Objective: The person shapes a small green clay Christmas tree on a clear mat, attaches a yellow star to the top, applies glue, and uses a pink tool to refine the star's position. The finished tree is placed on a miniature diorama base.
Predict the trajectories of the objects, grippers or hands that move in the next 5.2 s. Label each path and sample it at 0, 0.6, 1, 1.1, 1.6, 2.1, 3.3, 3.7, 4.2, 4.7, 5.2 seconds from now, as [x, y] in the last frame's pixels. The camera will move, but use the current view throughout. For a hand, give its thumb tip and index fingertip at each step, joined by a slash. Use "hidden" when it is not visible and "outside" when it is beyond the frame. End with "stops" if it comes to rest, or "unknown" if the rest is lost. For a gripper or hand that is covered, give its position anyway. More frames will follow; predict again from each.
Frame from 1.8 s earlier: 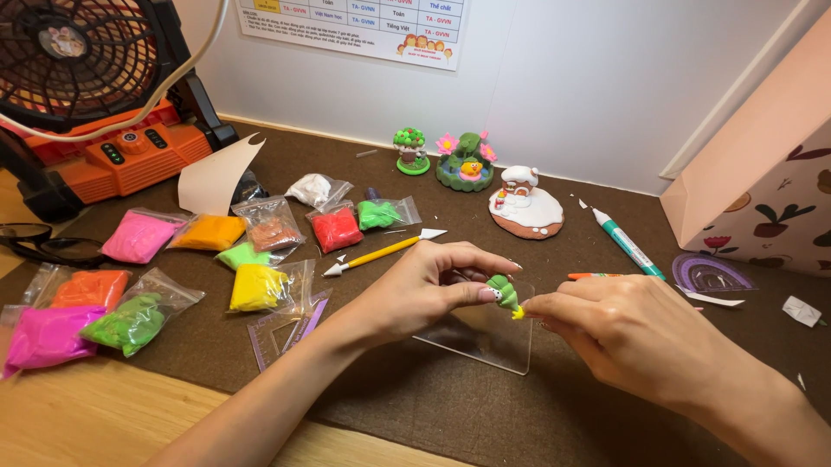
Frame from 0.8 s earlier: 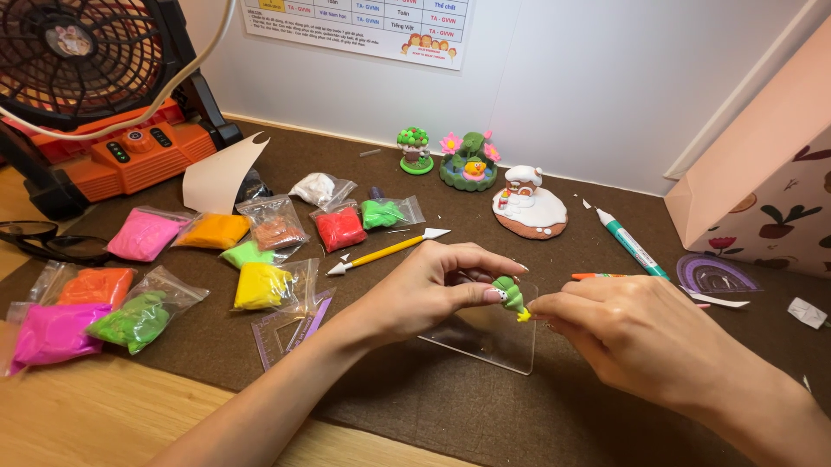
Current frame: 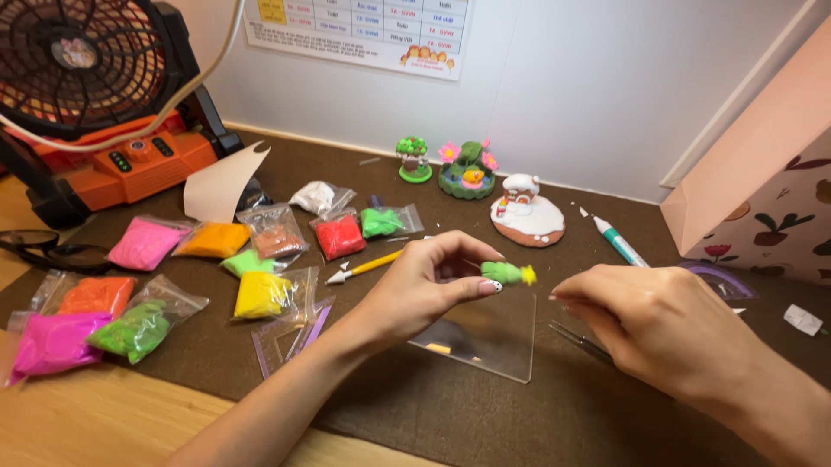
green clay Christmas tree with yellow star: [505, 272] [513, 276] [518, 280] [518, 279] [518, 279] [518, 278] [517, 281] [513, 276] [449, 230] [457, 237] [549, 242]
left hand: [496, 289]/[498, 262] [520, 310]/[516, 253] [523, 315]/[521, 259] [524, 315]/[521, 259] [523, 314]/[521, 259] [522, 313]/[519, 259] [522, 314]/[520, 259] [519, 309]/[516, 255] [458, 256]/[451, 222] [473, 264]/[454, 224] [563, 267]/[533, 208]
right hand: [568, 312]/[556, 294] [548, 286]/[541, 258] [553, 285]/[543, 261] [555, 283]/[544, 260] [557, 282]/[543, 261] [560, 285]/[549, 263] [560, 286]/[545, 267] [561, 285]/[551, 266] [561, 283]/[557, 283] [530, 306]/[530, 295] [557, 244]/[542, 237]

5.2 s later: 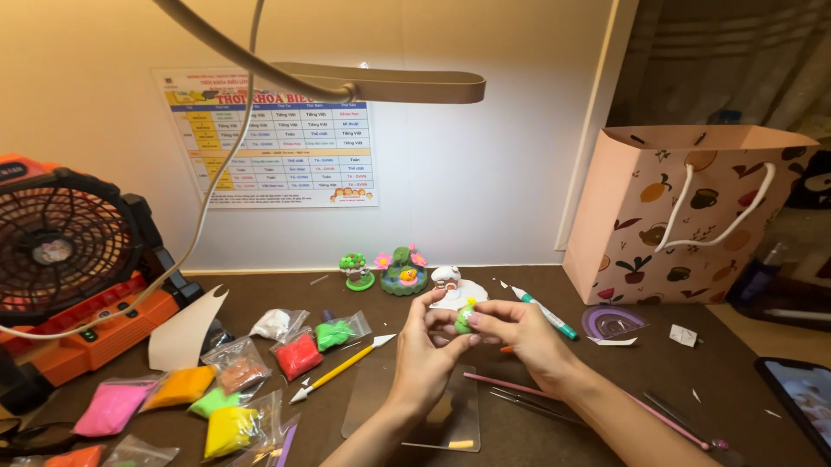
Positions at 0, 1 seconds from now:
green clay Christmas tree with yellow star: [465, 319] [472, 279]
left hand: [479, 338]/[448, 295] [393, 343]/[386, 352]
right hand: [469, 320]/[460, 316] [472, 279]/[469, 277]

